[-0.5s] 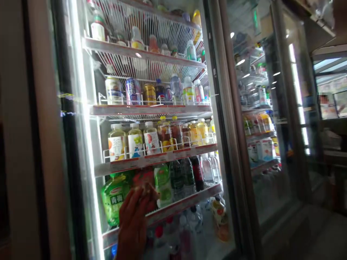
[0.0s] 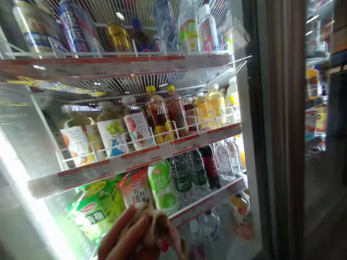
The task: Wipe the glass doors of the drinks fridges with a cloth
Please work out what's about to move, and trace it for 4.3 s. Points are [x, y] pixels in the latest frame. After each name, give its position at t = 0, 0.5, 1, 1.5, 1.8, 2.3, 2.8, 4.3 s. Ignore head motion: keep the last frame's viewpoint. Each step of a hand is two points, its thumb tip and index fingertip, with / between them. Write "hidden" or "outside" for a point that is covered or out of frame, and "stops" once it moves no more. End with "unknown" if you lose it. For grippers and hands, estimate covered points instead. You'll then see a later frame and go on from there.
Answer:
crumpled beige cloth: [157, 243] [193, 238] [217, 121] [149, 147] [159, 130] [238, 64] [186, 41] outside

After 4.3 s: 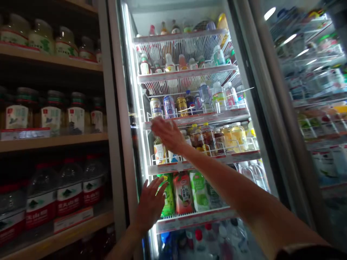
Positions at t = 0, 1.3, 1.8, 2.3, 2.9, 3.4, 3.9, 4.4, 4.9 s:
crumpled beige cloth: [162, 127] [239, 141] [199, 171] [187, 165] [193, 162] [183, 175] [167, 173] [175, 170] [200, 177]
left hand: [162, 191]/[168, 180] [184, 181]/[183, 167] [184, 188]/[184, 174] [200, 183]/[193, 167] [188, 169]/[187, 157] [181, 181]/[188, 171] [167, 182]/[172, 172] [176, 173]/[174, 162] [191, 182]/[197, 170]
right hand: [157, 140]/[146, 133] [230, 156]/[225, 141] [205, 171]/[198, 157] [194, 177]/[193, 159] [211, 167]/[208, 153] [212, 167]/[209, 156] stops

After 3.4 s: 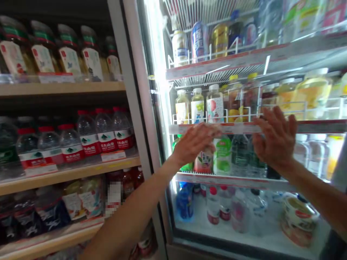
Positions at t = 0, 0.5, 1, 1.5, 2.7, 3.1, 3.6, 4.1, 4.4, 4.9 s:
crumpled beige cloth: [209, 136] [190, 131] [199, 130] [231, 142] [164, 124] [200, 148] [217, 126] [343, 125] [257, 136] [293, 148]
left hand: [205, 143]/[217, 133] [188, 141]/[196, 130] [200, 133]/[199, 120] [218, 145]/[228, 133] [178, 144]/[182, 132] [191, 147]/[196, 135] [194, 158]/[183, 137] [195, 157]/[184, 138] [196, 157]/[187, 140] [201, 168]/[194, 153]
right hand: [252, 133]/[252, 118] [253, 135]/[252, 120] [254, 135]/[254, 119] [254, 135]/[254, 118] [252, 137]/[254, 118] [248, 141]/[251, 122] [214, 141]/[211, 130] [275, 138]/[280, 119] [245, 152]/[240, 139] [255, 162]/[257, 147]

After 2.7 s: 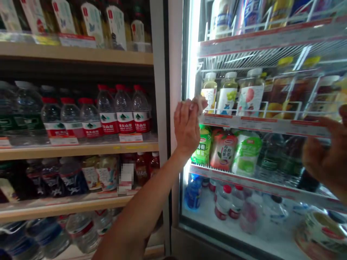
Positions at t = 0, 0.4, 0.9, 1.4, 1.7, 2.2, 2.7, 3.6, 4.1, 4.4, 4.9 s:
crumpled beige cloth: [194, 108] [234, 142] [259, 119] outside [316, 138] outside [300, 157] [280, 172] outside outside [283, 185]
left hand: [206, 134]/[216, 120] [220, 140]/[234, 127] [219, 152]/[212, 128] [221, 151]/[214, 128] [221, 151]/[217, 131] [224, 164]/[223, 147] [230, 173]/[228, 154] [230, 177]/[229, 160] [226, 183]/[227, 165] [226, 186]/[226, 168] [228, 189]/[226, 171]
right hand: [310, 138]/[323, 113] [301, 142]/[317, 118] [251, 136]/[250, 122] [346, 144]/outside [291, 155]/[289, 139] [301, 168]/[311, 152] [290, 172]/[289, 157] [293, 184]/[293, 167] [323, 193]/[335, 178] [317, 193]/[328, 178] [282, 193]/[284, 178]

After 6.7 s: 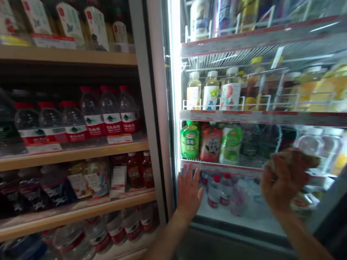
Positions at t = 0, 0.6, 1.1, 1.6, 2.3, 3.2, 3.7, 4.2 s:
crumpled beige cloth: [293, 162] outside [249, 172] [247, 154] [257, 144] outside [256, 130] [264, 110]
left hand: [199, 186]/[199, 170] [211, 189]/[214, 175] [208, 191]/[212, 176] [203, 180]/[202, 164] [203, 171]/[203, 155] [228, 158]/[231, 141] [218, 153]/[219, 135] [206, 146]/[197, 126]
right hand: [252, 171]/[258, 160] [330, 188]/outside [251, 182]/[247, 169] [241, 167]/[238, 154] [242, 160]/[236, 150] [317, 149]/[319, 132] [266, 139]/[264, 123] [251, 127]/[259, 108]

